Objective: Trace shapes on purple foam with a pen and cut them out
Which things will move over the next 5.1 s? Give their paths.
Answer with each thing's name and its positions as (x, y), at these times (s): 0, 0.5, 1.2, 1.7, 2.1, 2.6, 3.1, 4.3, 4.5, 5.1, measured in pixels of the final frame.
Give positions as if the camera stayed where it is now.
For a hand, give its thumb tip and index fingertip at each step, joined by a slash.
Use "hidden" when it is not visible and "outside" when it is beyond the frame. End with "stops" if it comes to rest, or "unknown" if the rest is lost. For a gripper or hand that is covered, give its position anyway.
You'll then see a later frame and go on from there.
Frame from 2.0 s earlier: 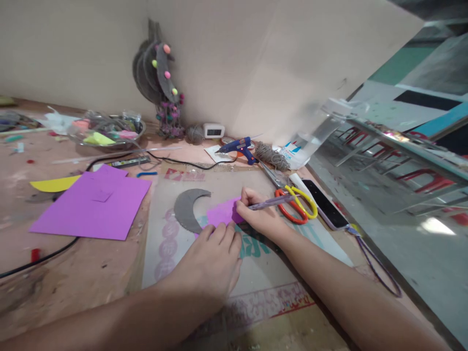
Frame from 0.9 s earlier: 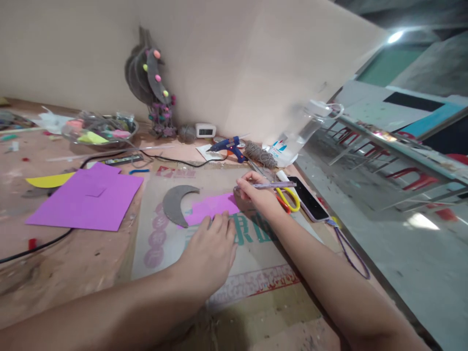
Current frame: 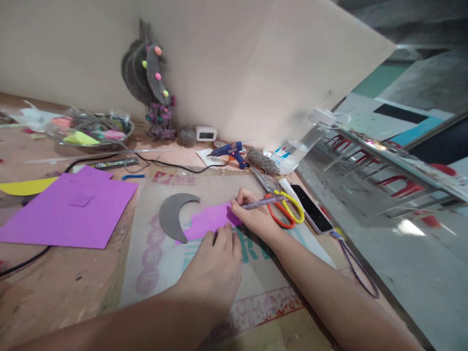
purple pen: (262, 202) (259, 205) (261, 203) (257, 210) (260, 219) (262, 200) stops
right hand: (231, 201)/(241, 208) (226, 202)/(238, 209) (231, 202)/(240, 209) (241, 196)/(239, 195) (240, 204)/(236, 201) (242, 186)/(229, 200) (255, 184)/(232, 182) (226, 200)/(237, 207) (226, 199)/(237, 206) (230, 200)/(240, 206)

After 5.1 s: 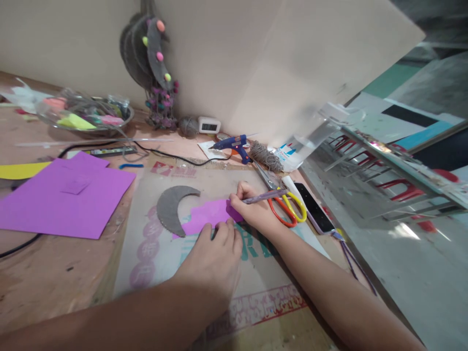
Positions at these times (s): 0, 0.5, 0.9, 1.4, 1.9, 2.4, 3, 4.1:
purple pen: (263, 197) (269, 199) (254, 202) (255, 200) (249, 219) (244, 225) (247, 220) (244, 219)
right hand: (232, 194)/(241, 201) (236, 186)/(242, 195) (241, 186)/(240, 185) (243, 184)/(244, 180) (235, 207)/(228, 206) stops

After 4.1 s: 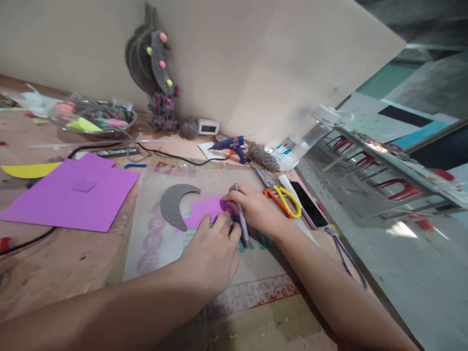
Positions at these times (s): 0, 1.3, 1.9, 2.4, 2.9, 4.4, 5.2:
purple pen: (241, 214) (258, 195) (273, 189) (273, 199) (274, 204) (278, 196) (258, 193)
left hand: (236, 245)/(236, 228) (233, 244)/(236, 225) (250, 233)/(240, 227) (249, 231)/(242, 233) (246, 230)/(246, 233) (251, 234)/(245, 237) (248, 264)/(235, 225)
right hand: (232, 201)/(224, 202) (228, 192)/(238, 198) (238, 192)/(255, 205) (305, 153)/(299, 183) (300, 159)/(304, 185) (271, 169)/(264, 199) (228, 191)/(239, 197)

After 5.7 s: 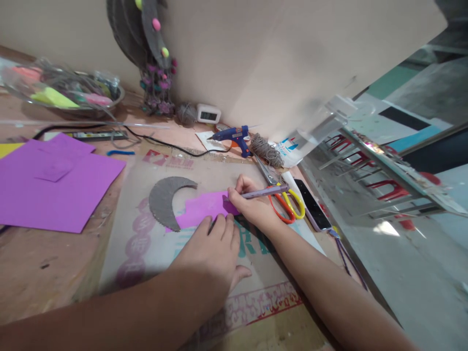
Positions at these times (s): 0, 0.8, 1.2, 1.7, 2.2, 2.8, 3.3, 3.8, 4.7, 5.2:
purple pen: (262, 193) (263, 192) (262, 193) (264, 192) (261, 192) (261, 192) (262, 191) (264, 191) (265, 191) (271, 189)

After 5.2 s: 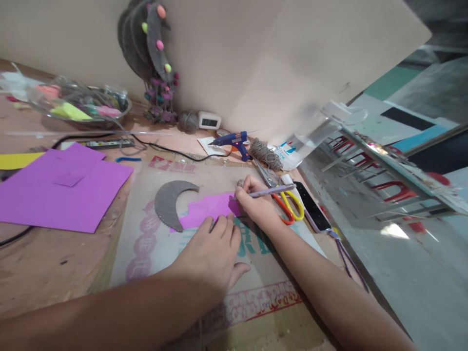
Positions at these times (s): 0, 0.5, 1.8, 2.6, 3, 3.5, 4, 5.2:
purple pen: (269, 191) (261, 195) (265, 193) (263, 200) (271, 196) (262, 200) (268, 199) (243, 221)
small grey eraser: (241, 183) (241, 183) (241, 183) (241, 183) (241, 183) (244, 189) (248, 197) hidden
right hand: (234, 188)/(244, 196) (229, 189)/(239, 197) (231, 189)/(241, 197) (227, 192)/(239, 199) (250, 176)/(247, 178) (248, 191)/(248, 187) (253, 176)/(248, 171) (230, 206)/(222, 207)

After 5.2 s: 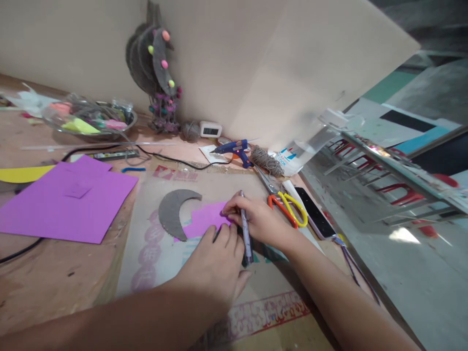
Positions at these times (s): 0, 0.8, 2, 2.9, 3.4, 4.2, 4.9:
purple pen: (246, 229) (245, 233) (281, 203) (262, 199) (260, 200) (259, 199) (263, 202)
right hand: (233, 214)/(225, 215) (231, 215)/(224, 217) (257, 179)/(248, 178) (231, 195)/(241, 203) (231, 196)/(240, 204) stops

